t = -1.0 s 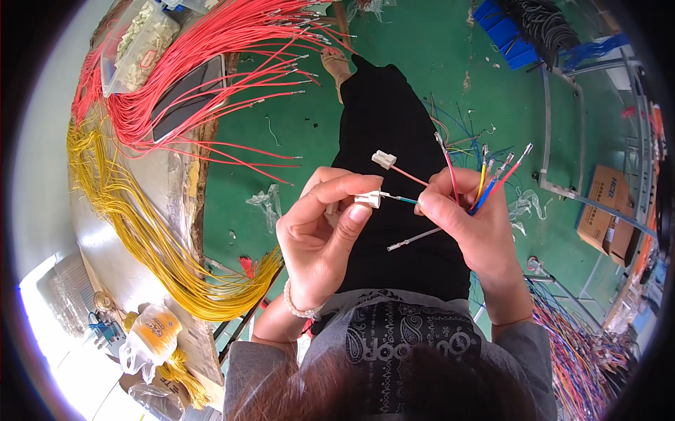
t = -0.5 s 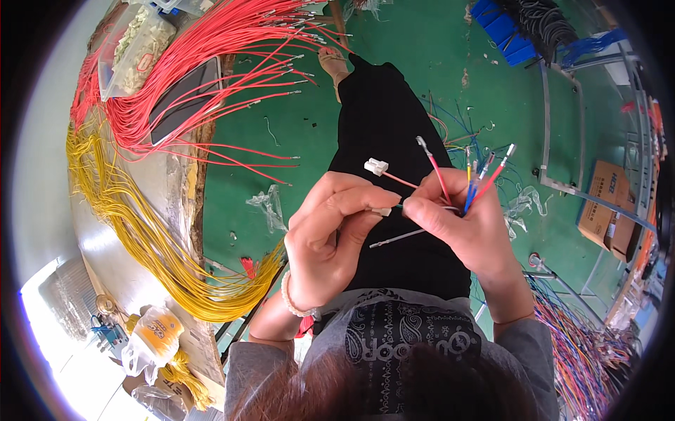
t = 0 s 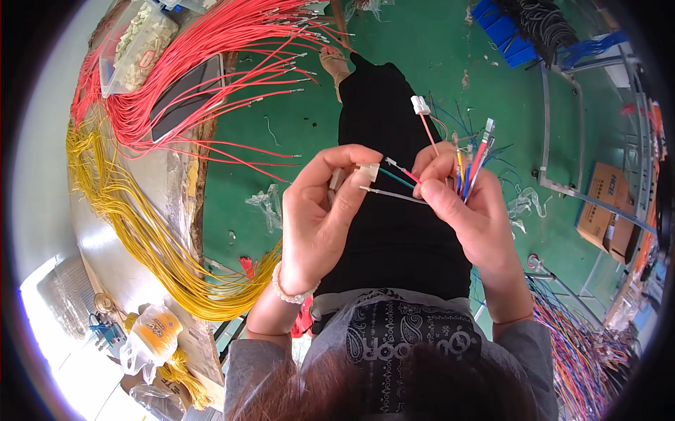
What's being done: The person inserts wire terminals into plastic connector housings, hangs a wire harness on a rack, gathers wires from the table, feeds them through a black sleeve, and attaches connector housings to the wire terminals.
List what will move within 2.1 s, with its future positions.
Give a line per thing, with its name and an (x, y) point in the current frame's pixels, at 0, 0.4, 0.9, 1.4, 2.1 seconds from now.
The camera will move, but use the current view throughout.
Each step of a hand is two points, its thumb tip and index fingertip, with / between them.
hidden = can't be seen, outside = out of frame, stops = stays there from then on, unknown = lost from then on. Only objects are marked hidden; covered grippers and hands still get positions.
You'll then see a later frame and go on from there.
multicolored wire harness: (460, 189) (465, 194) (469, 197) (472, 200) (465, 197)
white plastic connector housing: (368, 171) (372, 171) (378, 181) (380, 184) (384, 195)
left hand: (362, 175)/(369, 157) (367, 173)/(374, 153) (375, 183)/(383, 163) (377, 188)/(381, 173) (382, 195)/(392, 180)
right hand: (433, 177)/(425, 189) (435, 195)/(436, 210) (434, 197)/(439, 212) (434, 198)/(442, 211) (424, 207)/(431, 212)

